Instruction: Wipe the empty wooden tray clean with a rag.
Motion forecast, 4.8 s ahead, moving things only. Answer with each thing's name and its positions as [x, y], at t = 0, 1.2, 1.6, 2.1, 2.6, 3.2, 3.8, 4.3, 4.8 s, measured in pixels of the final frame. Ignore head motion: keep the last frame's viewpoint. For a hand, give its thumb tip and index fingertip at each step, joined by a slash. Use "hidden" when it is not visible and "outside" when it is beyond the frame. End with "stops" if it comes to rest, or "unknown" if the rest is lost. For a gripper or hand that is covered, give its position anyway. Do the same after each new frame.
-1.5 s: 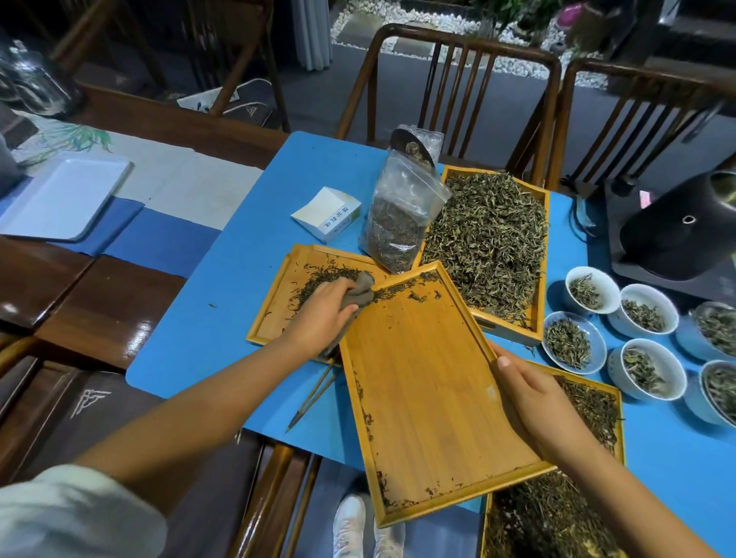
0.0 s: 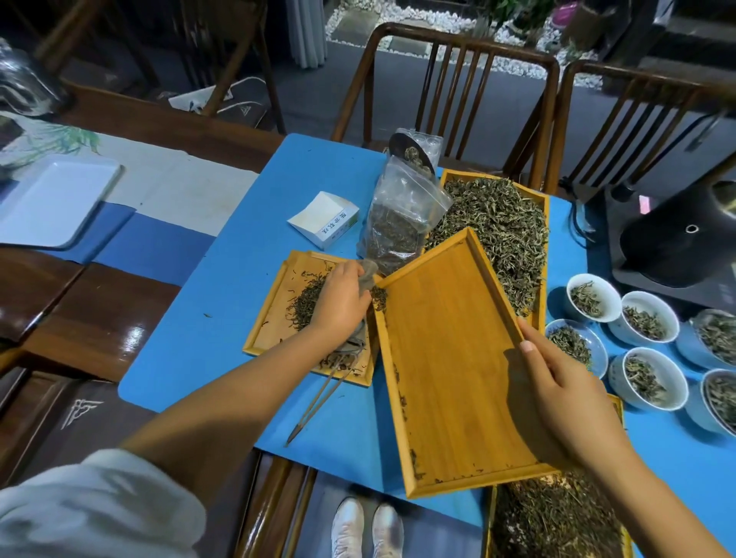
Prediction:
rectangular wooden tray: [460, 368] [457, 371] [451, 368] [449, 377] [443, 386] [452, 388] stops
gray rag: [361, 301] [364, 351] [358, 460] [346, 384] [344, 299] [347, 293] [360, 294] [371, 301] [369, 301]
left hand: [365, 287]/[362, 273] [392, 340]/[393, 319] [392, 461]/[407, 439] [368, 377]/[376, 364] [352, 297]/[348, 286] [339, 300]/[341, 281] [353, 302]/[357, 290] [363, 311]/[369, 302] [354, 309]/[364, 300]
right hand: [523, 343]/[515, 313] [528, 341]/[513, 323] [523, 336]/[509, 317] [517, 344]/[502, 323] [515, 353]/[501, 329] [522, 354]/[508, 328] [520, 349]/[507, 323] stops

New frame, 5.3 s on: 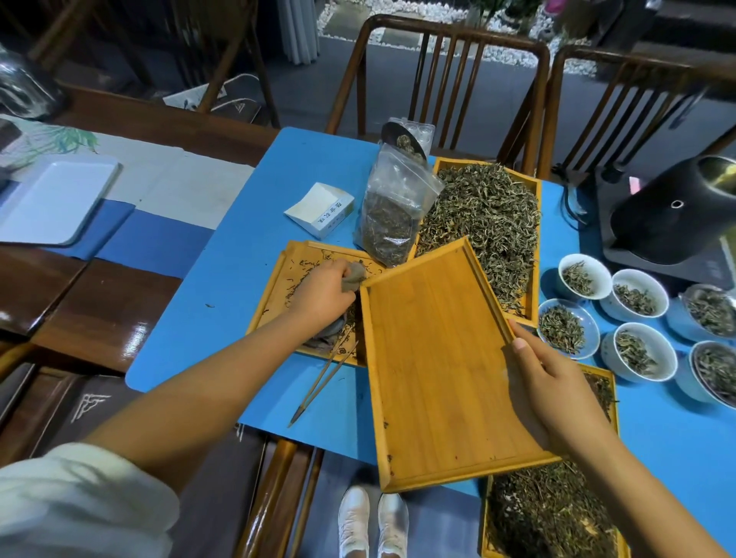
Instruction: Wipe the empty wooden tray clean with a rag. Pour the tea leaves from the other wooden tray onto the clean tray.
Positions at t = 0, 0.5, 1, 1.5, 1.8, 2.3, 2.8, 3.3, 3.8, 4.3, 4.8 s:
rectangular wooden tray: [446, 366] [450, 405] [433, 422] [425, 406] stops
rectangular wooden tray with worn patches: [552, 500] [552, 500] [552, 500] [552, 500] [552, 500] [552, 500] [552, 500] [552, 500] [552, 500] [552, 500] [705, 531]
gray rag: [348, 282] [337, 311] [345, 322] [349, 330] [343, 335] [314, 376] [402, 401] [402, 404] [392, 392] stops
left hand: [349, 287]/[348, 277] [355, 284]/[340, 273] [364, 297]/[351, 288] [370, 304]/[359, 293] [365, 308]/[354, 299] [339, 350]/[332, 339] [422, 382]/[417, 367] [432, 382]/[420, 341] [503, 415]/[505, 389] [500, 426]/[481, 403] [501, 426]/[481, 413]
right hand: [516, 338]/[505, 315] [516, 415]/[528, 387] [496, 441]/[503, 415] [481, 434]/[491, 408] [478, 437]/[489, 416] [482, 433]/[480, 434] [481, 439]/[479, 439] [482, 408]/[486, 391] [549, 422]/[572, 388] [615, 467]/[637, 452] [617, 465]/[611, 462]

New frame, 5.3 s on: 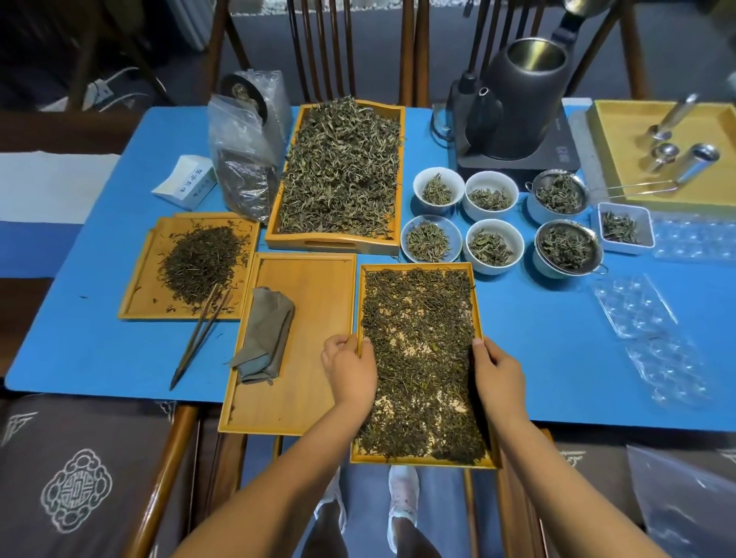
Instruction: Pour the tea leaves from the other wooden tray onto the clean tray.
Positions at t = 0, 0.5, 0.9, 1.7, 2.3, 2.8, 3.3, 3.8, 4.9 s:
rectangular wooden tray with worn patches: [420, 360] [381, 326] [275, 296] [217, 282] [219, 286] [224, 295] [214, 291] [217, 283] [219, 280]
left hand: [361, 337]/[349, 333] [314, 302]/[322, 304] [219, 268]/[220, 285] [250, 335]/[255, 271] [232, 264]/[226, 220] [227, 243]/[217, 209] [202, 240]/[199, 221] [177, 239]/[175, 225] [259, 221]/[245, 191]
right hand: [478, 338]/[473, 334] [445, 300]/[434, 289] [345, 265]/[344, 255] [276, 236]/[271, 234] [274, 234]/[270, 228] [274, 242]/[274, 234] [261, 239]/[263, 229] [267, 233]/[267, 222] [265, 225]/[267, 217]

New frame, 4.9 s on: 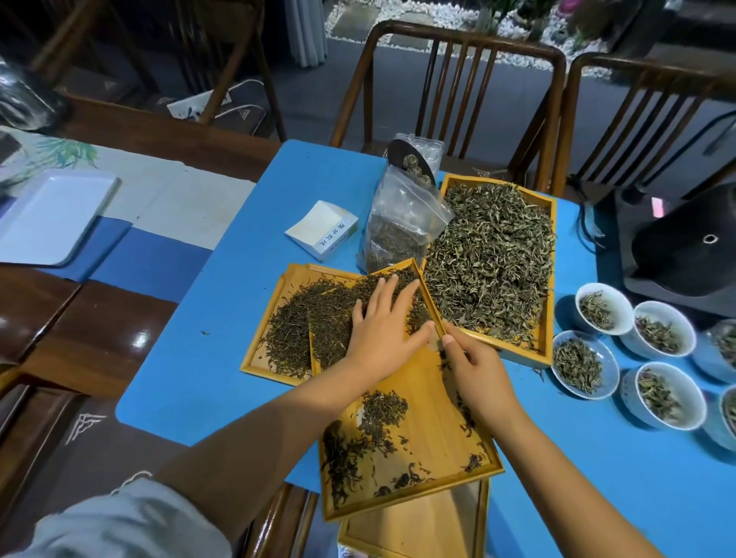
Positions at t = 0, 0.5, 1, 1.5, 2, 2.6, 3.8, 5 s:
rectangular wooden tray with worn patches: [393, 389] [397, 388] [392, 382] [396, 377] [399, 372] [396, 372] [396, 375] [407, 385]
left hand: [430, 320]/[415, 279] [395, 296]/[395, 281] [350, 304]/[346, 290] [315, 301]/[319, 287] [377, 343]/[380, 319] [394, 444]/[416, 389] [385, 345]/[386, 302] [309, 302]/[311, 291]

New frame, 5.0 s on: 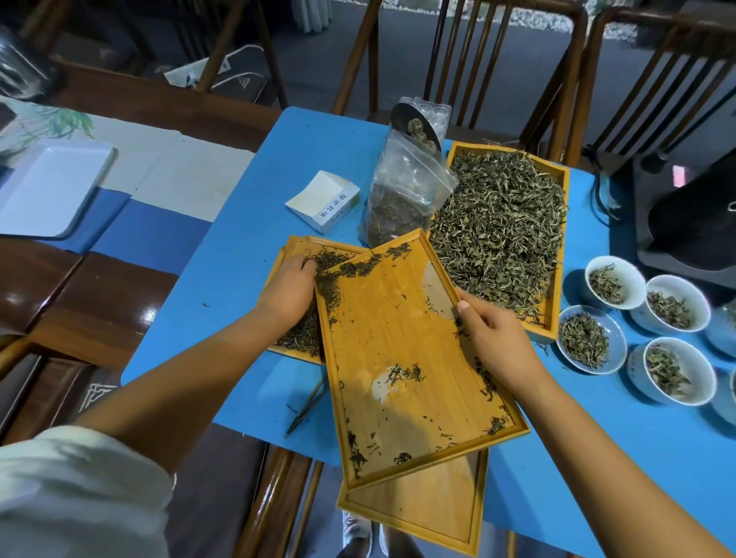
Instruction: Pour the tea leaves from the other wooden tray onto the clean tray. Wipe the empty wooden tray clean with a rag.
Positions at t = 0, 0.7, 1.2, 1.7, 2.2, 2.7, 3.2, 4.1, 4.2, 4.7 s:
rectangular wooden tray with worn patches: [407, 357] [401, 357] [409, 348] [409, 351] [414, 355] [421, 359] [424, 364] [556, 404] [572, 418] [600, 455]
gray rag: [389, 452] [389, 452] [389, 452] [389, 452] [389, 452] [389, 452] [389, 452] [389, 452] [405, 438] [404, 435]
left hand: [309, 274]/[312, 263] [357, 255]/[340, 247] [325, 265]/[325, 254] [336, 281]/[327, 258] [318, 268]/[320, 260] [314, 267]/[316, 272] [334, 289]/[334, 288] [425, 359]/[422, 346] [434, 376]/[421, 347] [416, 413]/[420, 363]
right hand: [460, 302]/[446, 292] [455, 303]/[446, 287] [467, 297]/[458, 279] [464, 300]/[457, 280] [473, 306]/[465, 284] [489, 328]/[480, 306] [505, 352]/[493, 326] [675, 436]/[664, 401] [695, 455]/[682, 417] [729, 503]/[725, 465]

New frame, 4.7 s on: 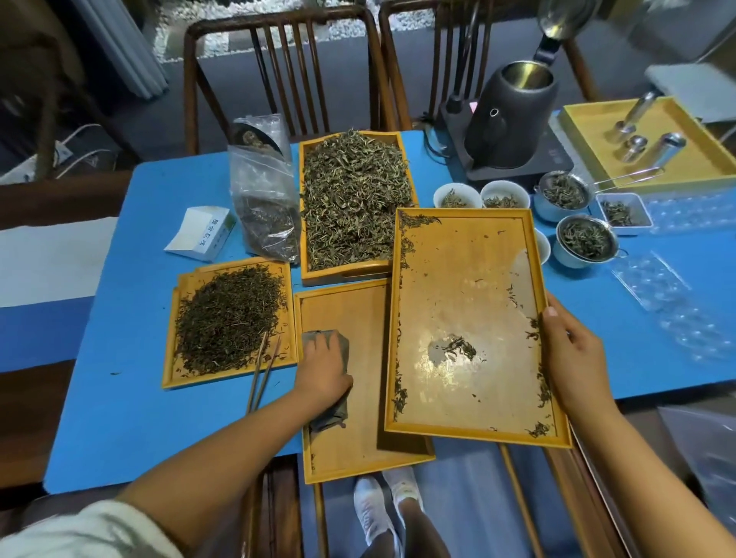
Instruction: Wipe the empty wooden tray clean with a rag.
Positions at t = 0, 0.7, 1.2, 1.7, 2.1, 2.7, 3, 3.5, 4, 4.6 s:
rectangular wooden tray with worn patches: [471, 322] [391, 311] [319, 310] [307, 305] [304, 305] [312, 307] [313, 306] [317, 318] [323, 317] [332, 331]
gray rag: [329, 385] [282, 286] [326, 345] [345, 352] [367, 355] [323, 302] [353, 331] [314, 287] [334, 296] [286, 280]
left hand: [348, 372]/[335, 330] [293, 257]/[283, 227] [343, 321]/[341, 278] [342, 363]/[367, 335] [362, 367]/[384, 342] [317, 320]/[330, 291] [352, 353]/[374, 321] [327, 303]/[335, 272] [347, 313]/[356, 281] [295, 295]/[300, 267]
right hand: [550, 307]/[540, 284] [453, 274]/[444, 259] [372, 264]/[366, 248] [357, 256]/[349, 246] [353, 256]/[346, 244] [361, 257]/[356, 245] [359, 255]/[354, 243] [360, 266]/[354, 257] [365, 265]/[359, 255] [372, 278]/[362, 268]

